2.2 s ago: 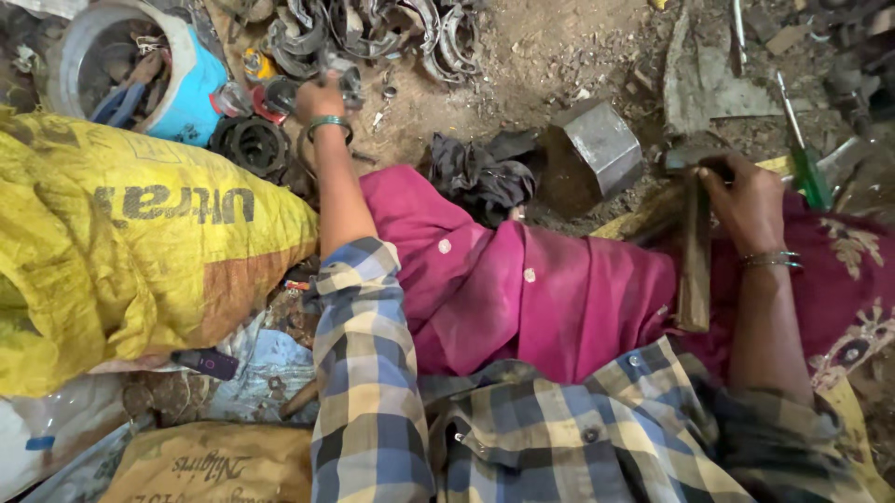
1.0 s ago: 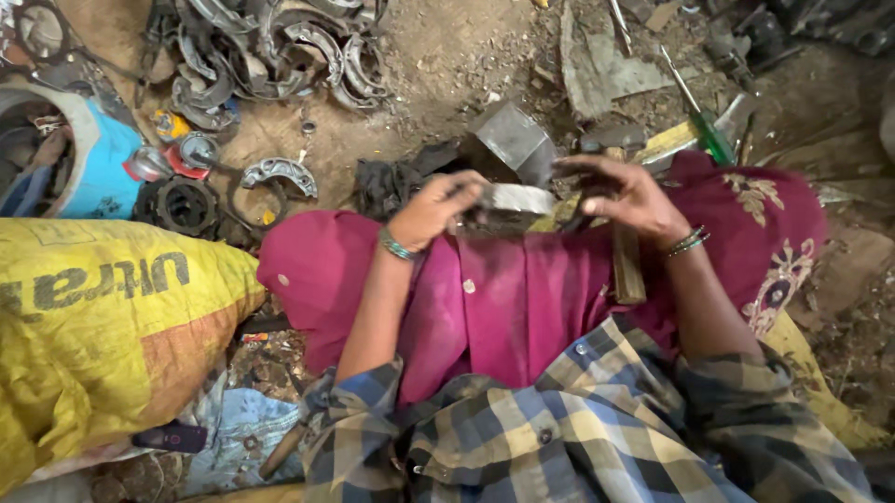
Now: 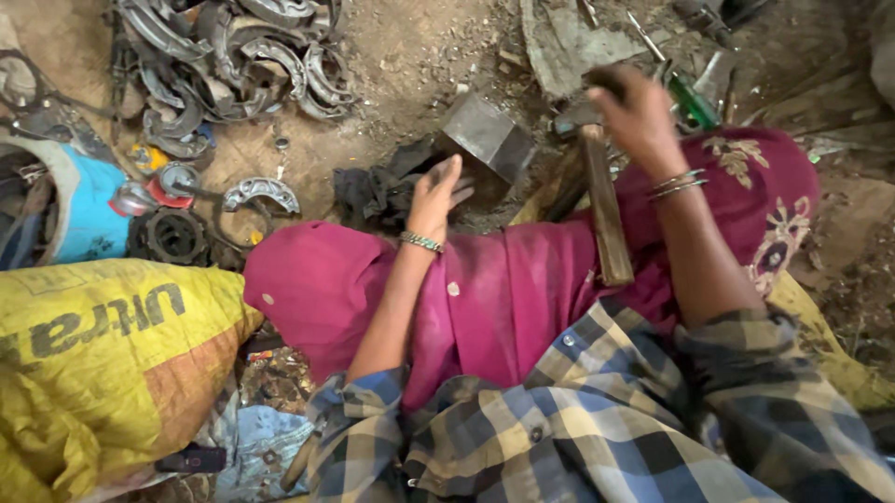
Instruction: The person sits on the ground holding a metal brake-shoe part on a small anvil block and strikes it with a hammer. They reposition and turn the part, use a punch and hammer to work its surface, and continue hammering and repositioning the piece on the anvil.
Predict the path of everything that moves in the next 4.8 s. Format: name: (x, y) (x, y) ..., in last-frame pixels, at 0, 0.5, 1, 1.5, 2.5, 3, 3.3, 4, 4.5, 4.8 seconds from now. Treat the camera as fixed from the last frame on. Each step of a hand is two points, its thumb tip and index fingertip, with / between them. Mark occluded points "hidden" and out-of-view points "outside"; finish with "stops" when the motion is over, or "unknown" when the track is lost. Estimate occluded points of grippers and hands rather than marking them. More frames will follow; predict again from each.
hexagonal steel anvil block: (484, 141) (473, 134) (492, 132) (488, 106) (499, 96) stops
curved brake shoe with lining: (615, 81) (657, 96) stops
left hand: (458, 155)/(465, 154) (460, 144)/(461, 135) (477, 149)/(477, 135) (478, 113)/(483, 113) (498, 149)/(474, 151) (496, 176)/(487, 163) (417, 143)/(408, 123) (477, 168)/(471, 136) (468, 154)/(461, 104) (505, 188)/(507, 177)
right hand: (588, 92)/(592, 70) (489, 137)/(504, 115) (505, 179)/(534, 128) (486, 156)/(522, 76) (515, 144)/(523, 58) stops

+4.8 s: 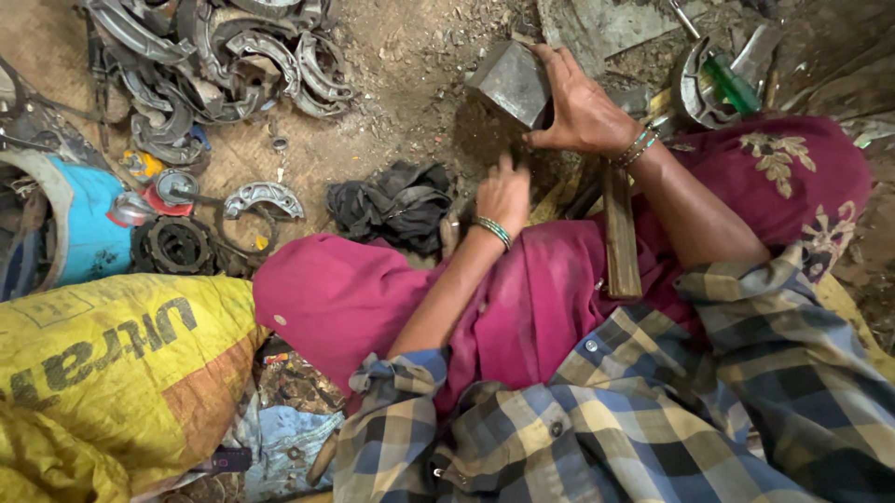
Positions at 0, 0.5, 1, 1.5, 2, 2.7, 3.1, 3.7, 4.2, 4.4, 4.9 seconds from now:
dark grey rag: (392, 207) (392, 207) (392, 207) (392, 207) (403, 194) (407, 166) (412, 165) (415, 161) (451, 178) (470, 192) (498, 218)
curved brake shoe with lining: (691, 82) (691, 82) (691, 82) (691, 82) (691, 82) (705, 44) (727, 15) (668, 84) (523, 207) (536, 185) (548, 199)
left hand: (521, 180)/(523, 167) (504, 165)/(497, 145) (496, 158)/(489, 98) (477, 152)/(455, 103) (421, 187)/(402, 164) (404, 143)/(399, 137) (411, 144)/(405, 127) (406, 139)/(403, 120) (449, 149)/(399, 110) (479, 172)/(448, 114) (513, 234)/(499, 152)
right hand: (529, 141)/(542, 43) (527, 141)/(542, 42) (529, 140)/(545, 40) (553, 124)/(572, 23) (764, 4)/outside (683, 52)/(715, 36) (740, 49)/outside (709, 46)/(660, 49) (535, 211)/(514, 187) (533, 182)/(521, 173) (538, 195)/(535, 197)

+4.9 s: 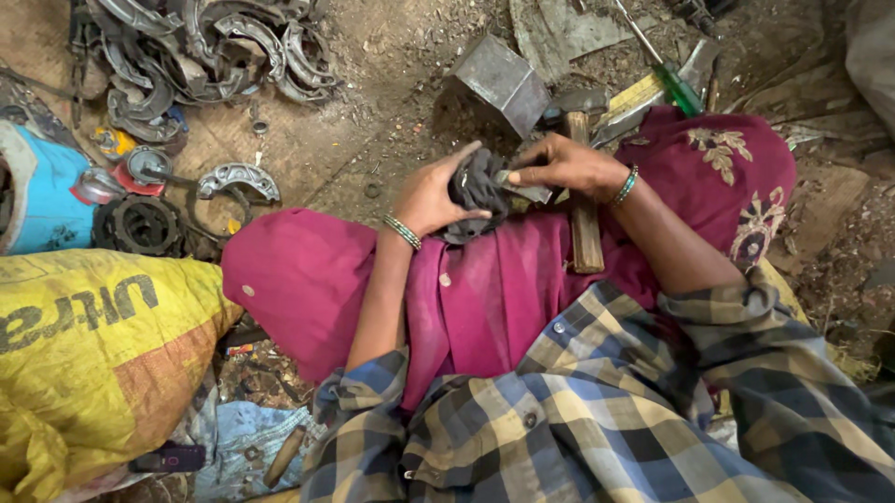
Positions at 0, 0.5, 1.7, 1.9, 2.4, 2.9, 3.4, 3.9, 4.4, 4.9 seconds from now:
wooden-handled hammer: (582, 179) (582, 179) (577, 177) (583, 177) (585, 134) (549, 126) (705, 35) (556, 111) (826, 48) (823, 16)
dark grey rag: (475, 193) (486, 204) (474, 166) (476, 169) (488, 166) (490, 164) (491, 165) (492, 168) (496, 164) (500, 164)
curved brake shoe with lining: (523, 184) (531, 198) (475, 116) (478, 116) (488, 108) (496, 104) (501, 96) stops
left hand: (489, 219)/(478, 139) (508, 220)/(507, 171) (476, 147)/(453, 119) (479, 156)/(457, 121) (495, 152)/(469, 116) (505, 148)/(480, 117) (510, 138)/(483, 107) (500, 127)/(485, 102) (512, 139)/(485, 108) (513, 136)/(485, 107)
right hand: (513, 182)/(510, 186) (520, 193)/(510, 194) (575, 153)/(561, 159) (565, 156)/(565, 164) (564, 172)/(597, 129) (545, 166)/(568, 123) (625, 122)/(675, 74) (550, 141)/(575, 111) (730, 54)/(809, 6) (755, 19)/outside

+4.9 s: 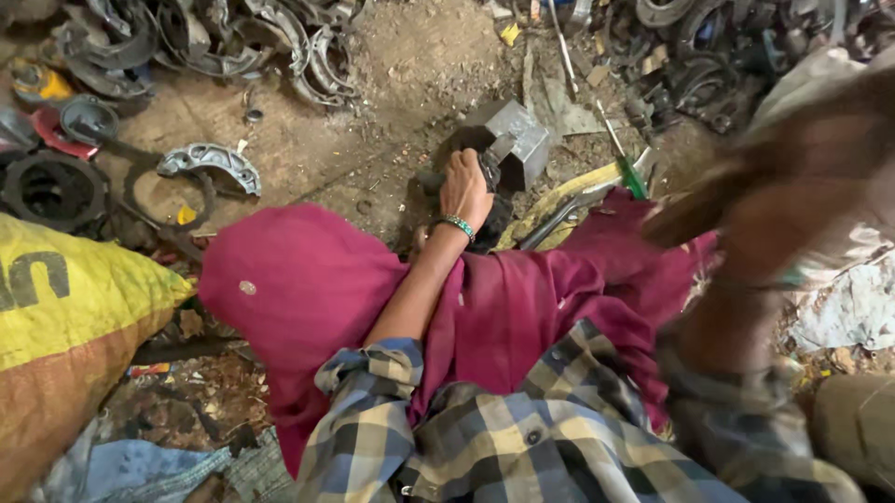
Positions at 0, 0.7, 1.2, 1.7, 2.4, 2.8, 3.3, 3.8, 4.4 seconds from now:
wooden-handled hammer: (783, 154) (767, 113) (576, 162) (788, 187) (814, 162) (613, 158) (735, 151) (793, 155) (593, 203)
dark grey rag: (494, 210) (493, 209) (489, 211) (491, 214) (491, 208) (485, 208) (487, 214) (483, 210) (471, 213)
curved brake shoe with lining: (496, 154) (496, 154) (490, 158) (492, 160) (491, 158) (484, 154) (486, 163) (481, 161) (466, 159)
left hand: (490, 189)/(474, 158) (482, 184)/(471, 158) (474, 181)/(469, 157) (481, 189)/(469, 162) (481, 190)/(467, 161) (468, 179)/(462, 154) (473, 191)/(462, 164) (469, 189)/(458, 162) (469, 186)/(452, 147)
right hand: (744, 144)/(765, 127) (722, 140)/(730, 131) (567, 179)/(586, 177) (767, 160)/(759, 163) (857, 164)/(834, 154) (610, 166)/(617, 179) (658, 182)/(663, 180) (825, 154)/(764, 149) (584, 176)/(583, 194)

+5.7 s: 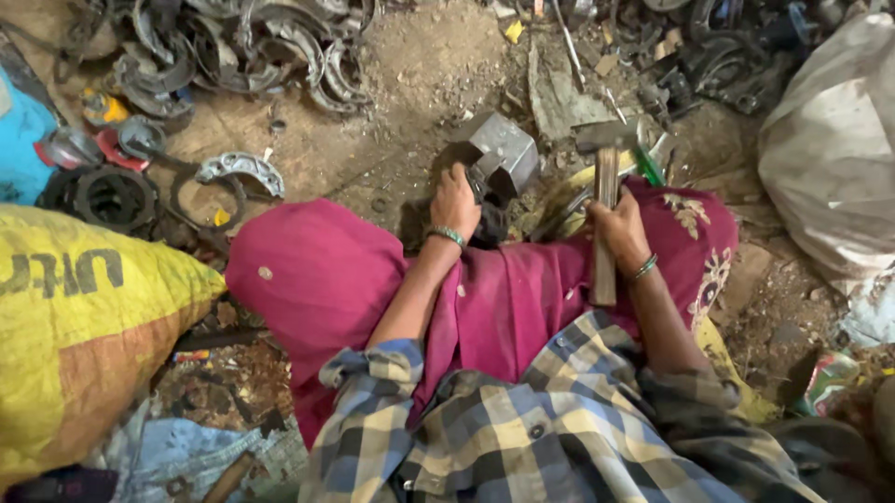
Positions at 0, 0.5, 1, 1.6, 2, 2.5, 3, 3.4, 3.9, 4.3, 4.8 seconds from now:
wooden-handled hammer: (606, 198) (777, 169) (682, 107) (618, 136) (647, 132) (688, 111) (557, 186) (724, 148) (566, 201) (739, 152) (558, 209)
left hand: (473, 197)/(460, 165) (480, 197)/(463, 171) (476, 190)/(459, 162) (469, 182)/(456, 152) (473, 193)/(456, 166) (470, 194)/(454, 157) (474, 193)/(453, 155) (478, 196)/(456, 163) (476, 190)/(451, 152) (494, 177)/(469, 147) (481, 197)/(469, 155)
right hand: (584, 199)/(589, 199) (745, 160)/(836, 117) (642, 151)/(671, 126) (601, 151)/(615, 150) (597, 165)/(600, 149) (663, 152)/(673, 128) (553, 196)/(568, 190) (698, 199)/(684, 179) (565, 212)/(574, 215) (689, 201)/(702, 180) (553, 223)/(572, 213)

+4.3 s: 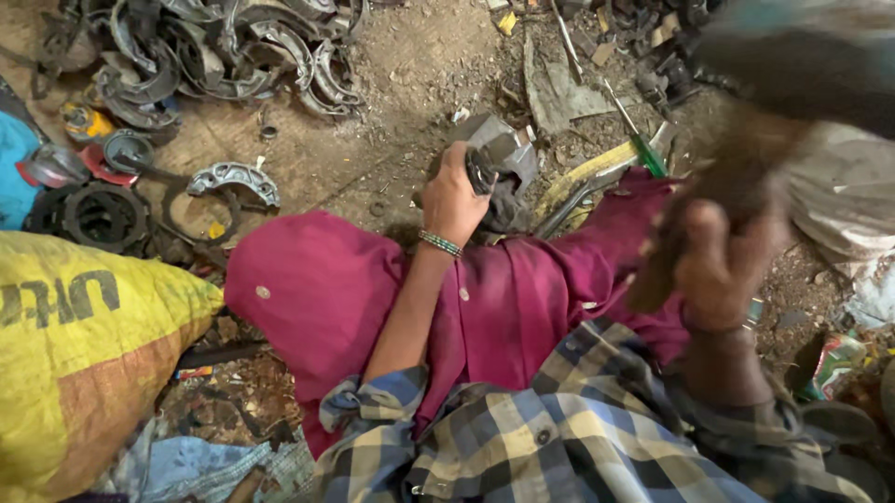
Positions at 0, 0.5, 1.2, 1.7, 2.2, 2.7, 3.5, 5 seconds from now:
wooden-handled hammer: (748, 147) (559, 205) (565, 201) (669, 181) (684, 168) (614, 172) (784, 174) (573, 238)
dark grey rag: (495, 200) (494, 203) (488, 206) (496, 206) (496, 205) (495, 202) (496, 202) (453, 194)
curved brake shoe with lining: (492, 154) (486, 154) (487, 144) (486, 165) (487, 172) (482, 168) (486, 173) (434, 145)
left hand: (492, 175)/(466, 146) (479, 195)/(466, 153) (478, 197)/(479, 160) (487, 190)/(473, 163) (489, 192)/(474, 165) (487, 188)/(473, 158) (483, 192)/(472, 159) (449, 181)/(426, 153)
right hand: (697, 199)/(709, 176) (554, 220)/(573, 209) (561, 226)/(581, 211) (616, 222)/(642, 194) (636, 220)/(655, 200) (602, 209)/(614, 203) (686, 221)/(699, 193) (564, 220)/(563, 228)

